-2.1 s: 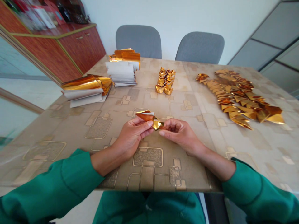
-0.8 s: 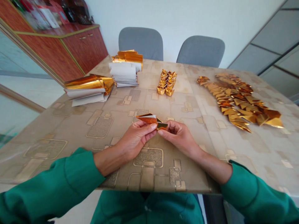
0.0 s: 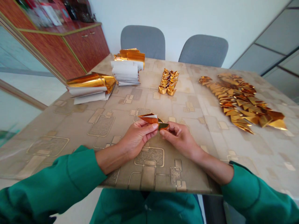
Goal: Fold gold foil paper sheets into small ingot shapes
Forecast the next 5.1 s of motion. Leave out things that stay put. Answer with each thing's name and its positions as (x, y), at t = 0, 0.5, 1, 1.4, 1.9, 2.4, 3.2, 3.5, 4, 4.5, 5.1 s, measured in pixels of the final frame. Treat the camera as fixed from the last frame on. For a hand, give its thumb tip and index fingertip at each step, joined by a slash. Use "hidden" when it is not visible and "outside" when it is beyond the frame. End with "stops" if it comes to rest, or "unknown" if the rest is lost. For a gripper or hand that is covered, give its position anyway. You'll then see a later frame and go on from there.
folded gold foil paper: (155, 121) (155, 119) (156, 120) (158, 119) (161, 117) (160, 126) (161, 126) (163, 134) (164, 138) (159, 126) (161, 122)
left hand: (159, 126)/(156, 122) (158, 123)/(156, 119) (160, 124)/(157, 118) (160, 124)/(151, 124) (158, 124)/(162, 121) (160, 126)/(154, 128) (158, 122)/(154, 124) (162, 130)/(158, 132) (163, 130)/(159, 132) (159, 122)/(153, 124) (161, 124)/(155, 127)
right hand: (160, 132)/(165, 138) (162, 127)/(165, 136) (162, 129)/(168, 136) (164, 127)/(168, 135) (166, 125)/(170, 135) (168, 125)/(167, 119) (171, 124)/(167, 116) (172, 124)/(167, 121) (168, 126)/(165, 126) (164, 137)/(159, 134) (167, 126)/(168, 129)

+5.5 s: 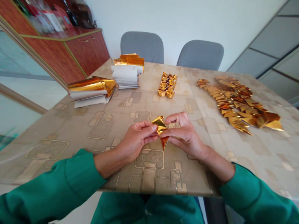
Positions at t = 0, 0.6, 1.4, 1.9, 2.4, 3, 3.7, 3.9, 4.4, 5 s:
left hand: (160, 126)/(154, 129) (162, 129)/(157, 131) (163, 134)/(161, 132) (163, 134)/(160, 133) (163, 134)/(159, 133) (165, 133)/(159, 131) (161, 129)/(156, 128) (161, 130)/(157, 128) (161, 129)/(156, 127) (164, 135)/(158, 131)
right hand: (164, 137)/(160, 136) (164, 130)/(167, 132) (165, 131)/(168, 135) (167, 128)/(169, 136) (167, 129)/(169, 133) (163, 131)/(166, 132) (164, 130)/(168, 130) (164, 131)/(169, 135) (165, 127)/(171, 132) (164, 132)/(169, 137)

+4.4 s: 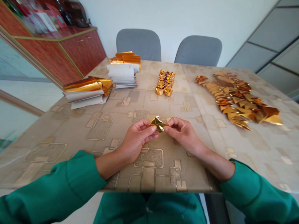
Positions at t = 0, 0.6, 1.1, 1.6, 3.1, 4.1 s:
left hand: (159, 127)/(154, 126) (162, 134)/(157, 129) (159, 129)/(154, 127) (161, 131)/(157, 129) (160, 127)/(153, 127) (156, 122)/(153, 125)
right hand: (163, 126)/(169, 131) (161, 130)/(168, 136) (160, 132)/(163, 137) (162, 129)/(167, 137) (163, 130)/(168, 134) (166, 126)/(168, 130)

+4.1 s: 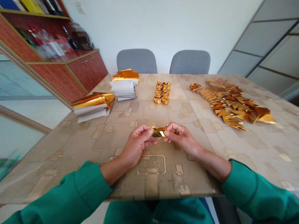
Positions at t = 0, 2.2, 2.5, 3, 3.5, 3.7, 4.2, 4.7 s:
folded gold foil paper: (159, 132) (167, 146) (165, 144) (160, 141) (161, 142) (159, 143) (159, 140) (157, 141)
left hand: (156, 129)/(153, 132) (162, 142)/(160, 144) (160, 140)/(159, 141) (160, 140)/(157, 131) (163, 141)/(158, 135) (163, 141)/(157, 136) (161, 139)/(160, 134) (160, 140)/(160, 134)
right hand: (164, 132)/(167, 135) (169, 140)/(170, 143) (167, 138)/(172, 142) (165, 136)/(164, 140) (164, 136)/(169, 144) (163, 136)/(169, 144) (163, 135)/(166, 143) (162, 138)/(163, 141)

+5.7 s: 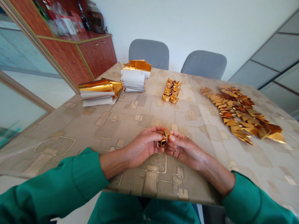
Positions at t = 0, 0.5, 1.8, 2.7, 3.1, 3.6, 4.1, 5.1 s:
folded gold foil paper: (163, 138) (168, 131) (165, 136) (169, 140) (171, 139) (170, 139) (171, 140) (171, 142)
left hand: (166, 138)/(167, 133) (166, 134)/(165, 129) (164, 134)/(166, 131) (167, 139)/(168, 134) (168, 140)/(168, 133) (167, 139)/(168, 133) (169, 139)/(171, 135) (169, 140)/(171, 137)
right hand: (169, 137)/(170, 140) (173, 136)/(171, 136) (169, 138)/(167, 138) (169, 143)/(169, 145) (171, 142)/(169, 145) (171, 140)/(167, 142) (168, 139)/(165, 141) (167, 140)/(165, 145)

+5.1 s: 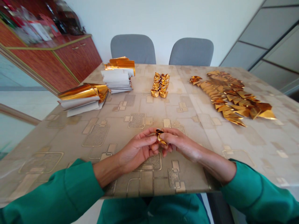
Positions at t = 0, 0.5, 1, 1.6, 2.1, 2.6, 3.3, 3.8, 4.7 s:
folded gold foil paper: (161, 138) (156, 133) (153, 140) (155, 138) (157, 136) (156, 135) (155, 136) (157, 129) (159, 132)
left hand: (159, 137)/(161, 134) (154, 132)/(153, 129) (157, 139)/(155, 134) (156, 135)/(155, 132) (153, 135)/(153, 131) (154, 135)/(154, 131) (155, 136)/(155, 129) (155, 136)/(158, 124) (163, 145)/(162, 128)
right hand: (156, 137)/(157, 142) (160, 133)/(168, 139) (158, 138)/(161, 141) (159, 136)/(163, 140) (162, 135)/(166, 140) (162, 132)/(169, 139) (161, 133)/(162, 139) (162, 129)/(162, 136) (162, 128)/(164, 126)

